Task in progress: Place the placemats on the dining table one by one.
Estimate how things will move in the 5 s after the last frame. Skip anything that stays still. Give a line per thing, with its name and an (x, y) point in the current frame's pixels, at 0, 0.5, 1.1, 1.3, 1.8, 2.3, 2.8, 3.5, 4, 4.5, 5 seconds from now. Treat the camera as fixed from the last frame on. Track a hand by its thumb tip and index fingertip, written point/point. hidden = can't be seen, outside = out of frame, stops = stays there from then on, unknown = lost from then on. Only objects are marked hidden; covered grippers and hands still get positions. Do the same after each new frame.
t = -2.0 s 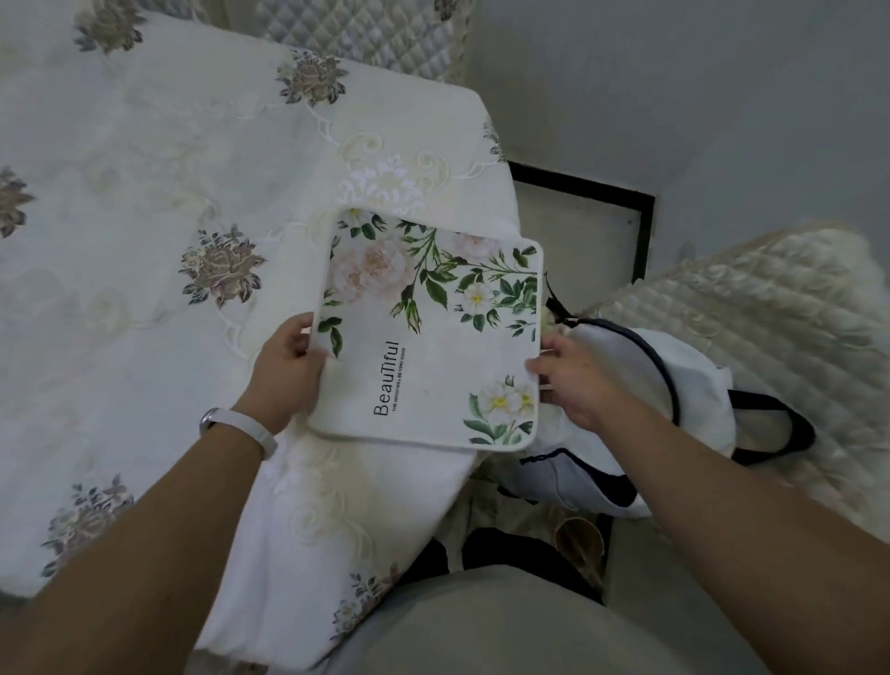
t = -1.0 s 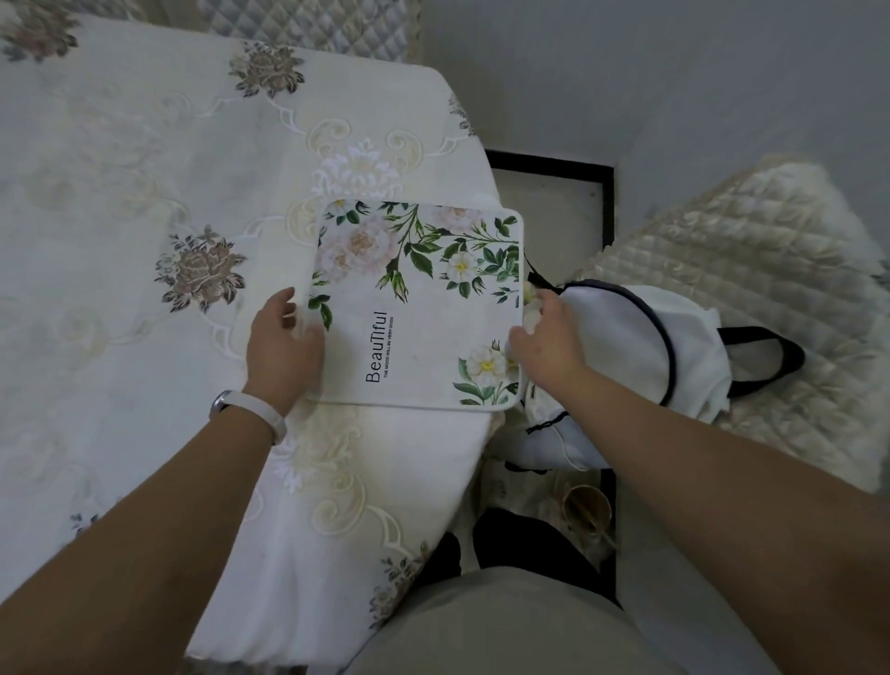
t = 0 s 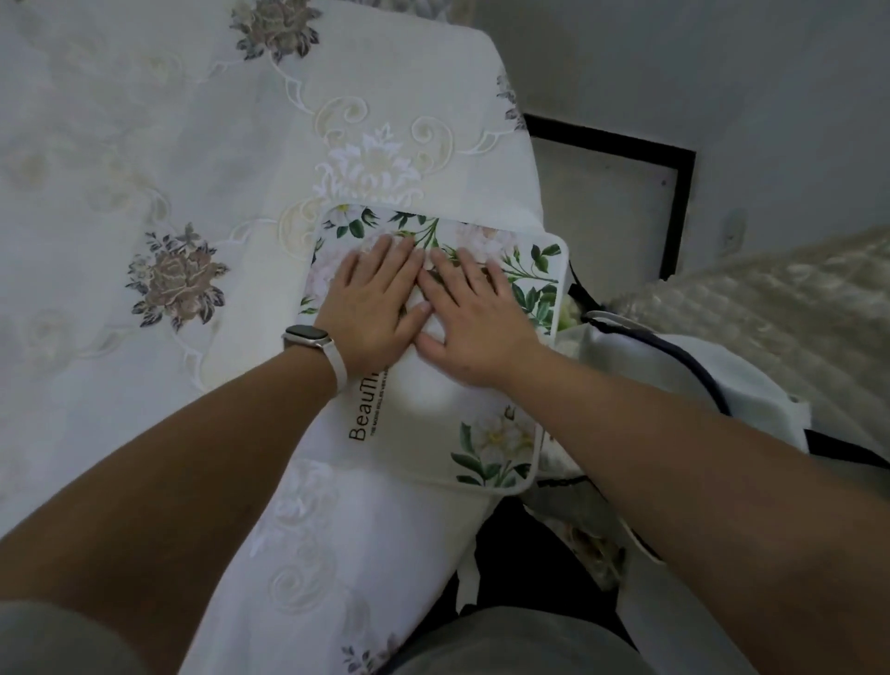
left hand: (424, 300)/(416, 251) (376, 257)/(352, 208) (395, 403)/(381, 344) (397, 408)/(397, 357) (337, 435)/(319, 374) (263, 502)/(254, 435) (175, 618)/(124, 548) outside outside unknown
right hand: (416, 326)/(424, 264) (478, 268)/(490, 215) (418, 421)/(438, 358) (399, 439)/(414, 377) (466, 454)/(479, 392) (475, 438)/(494, 405) (334, 511)/(319, 442) outside outside unknown

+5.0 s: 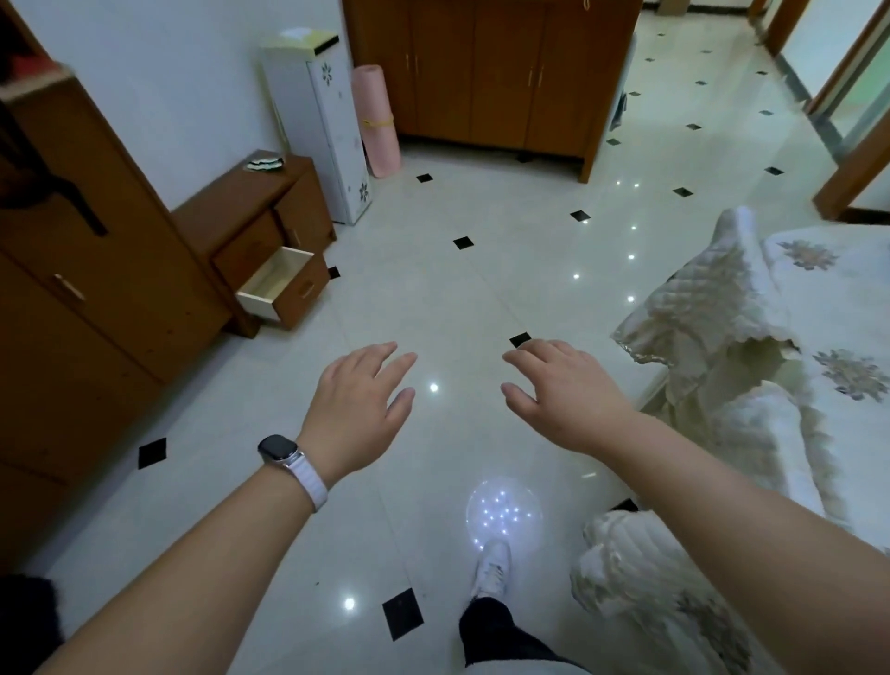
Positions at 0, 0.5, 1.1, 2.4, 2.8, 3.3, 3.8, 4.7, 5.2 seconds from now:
left hand: (405, 391)/(406, 362) (452, 257)/(450, 240) (467, 174)/(474, 162) (666, 88)/(673, 85) (712, 87)/(720, 88) (797, 74)/(811, 78) (879, 107)/outside outside outside
right hand: (507, 383)/(508, 356) (525, 246)/(526, 234) (518, 166)/(527, 161) (707, 104)/(717, 105) (753, 99)/(764, 103) (824, 94)/(841, 101) outside outside outside

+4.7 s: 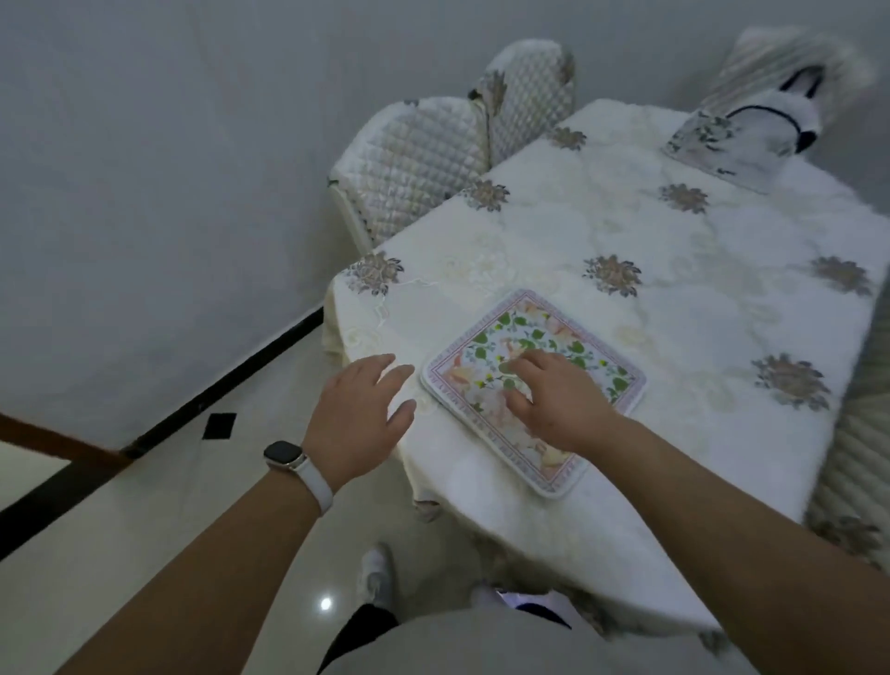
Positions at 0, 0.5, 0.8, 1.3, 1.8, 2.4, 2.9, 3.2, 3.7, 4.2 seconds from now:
pink-bordered placemat with peach flowers and green leaves: (533, 385) (533, 385) (533, 385) (536, 378) (537, 379) (544, 369) (554, 388) (603, 455) outside outside
left hand: (407, 404)/(403, 372) (440, 346)/(454, 319) (460, 347)/(472, 328) (480, 348)/(481, 327) (483, 342)/(482, 328) (491, 321)/(495, 316) (507, 322)/(517, 313) (554, 365)/(565, 360) (796, 654)/(819, 656) outside
right hand: (506, 387)/(507, 363) (556, 405)/(573, 385) (582, 424)/(598, 411) (583, 428)/(600, 426) (590, 437)/(594, 428) (591, 440)/(597, 430) (598, 476)/(610, 463) (642, 573)/(659, 562) outside outside

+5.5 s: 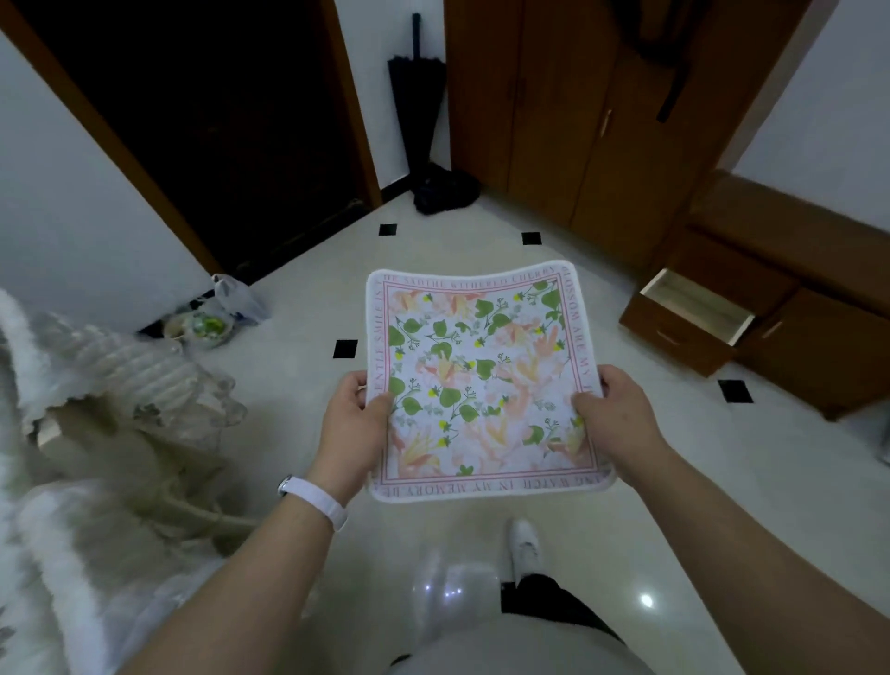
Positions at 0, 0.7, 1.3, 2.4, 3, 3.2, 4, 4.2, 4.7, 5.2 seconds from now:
pink-bordered placemat with peach flowers and green leaves: (484, 381) (339, 278) (104, 249) outside outside outside outside outside outside outside
left hand: (384, 395)/(384, 383) (265, 329)/(260, 319) (36, 314)/(30, 310) outside outside outside outside outside outside outside
right hand: (576, 396)/(572, 382) (415, 265)/(407, 257) (190, 221)/(176, 215) outside outside outside outside outside outside outside

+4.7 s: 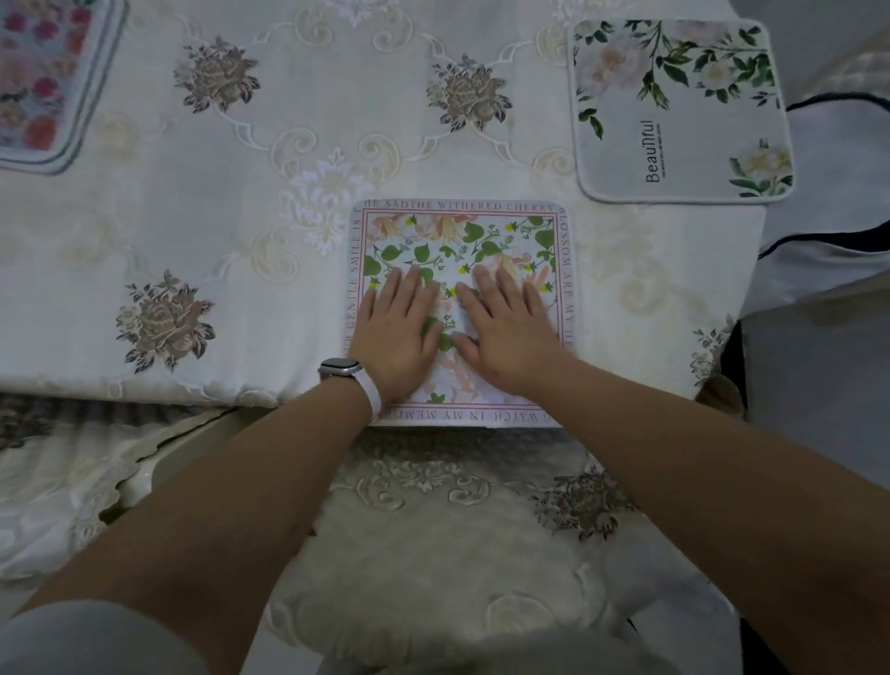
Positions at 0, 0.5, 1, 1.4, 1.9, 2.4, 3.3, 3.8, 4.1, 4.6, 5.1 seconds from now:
left hand: (437, 319)/(431, 280) (439, 235)/(437, 195) (412, 274)/(374, 228) (416, 340)/(392, 290) (432, 381)/(419, 323) (410, 366)/(381, 310) (175, 600)/(117, 554) outside outside outside outside
right hand: (454, 332)/(464, 284) (444, 246)/(453, 199) (498, 263)/(527, 220) (490, 365)/(515, 311) (469, 386)/(480, 328) (521, 368)/(535, 308) (257, 512)/(246, 455) outside outside outside outside

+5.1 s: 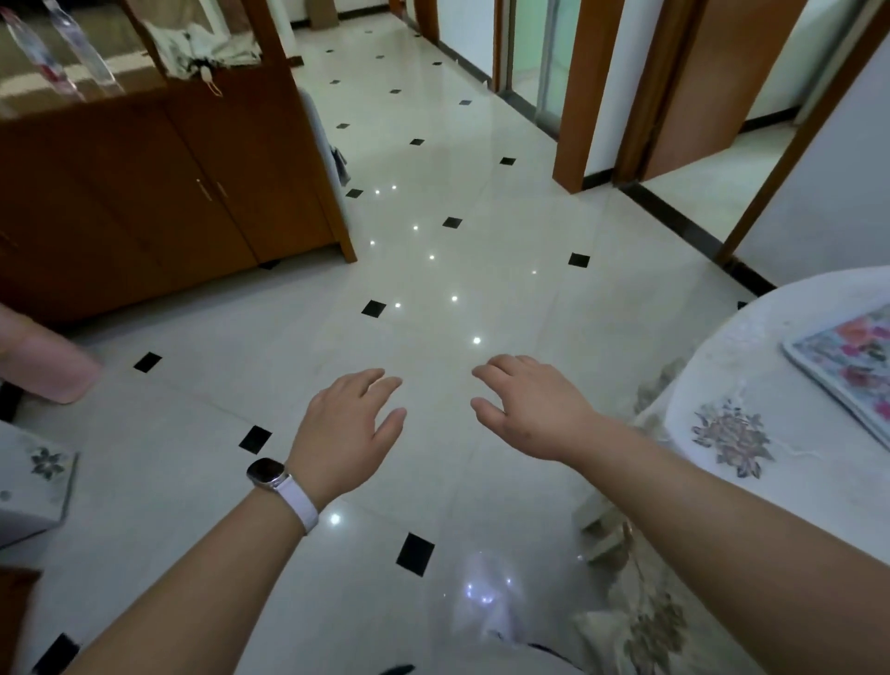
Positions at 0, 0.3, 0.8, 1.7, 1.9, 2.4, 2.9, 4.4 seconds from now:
light blue placemat with pink roses: (855, 369) (855, 369) (855, 369) (855, 369) (855, 369) (855, 369) (855, 369) outside
left hand: (399, 410)/(394, 388) (442, 329)/(441, 315) (489, 215)/(495, 207) (681, 177)/(696, 170) (759, 179)/(779, 172) (881, 239)/outside outside outside
right hand: (475, 397)/(476, 368) (509, 325)/(510, 304) (537, 230)/(552, 224) (726, 197)/(747, 201) (798, 211)/(820, 219) (868, 298)/(888, 318) (882, 349)/(873, 373) outside

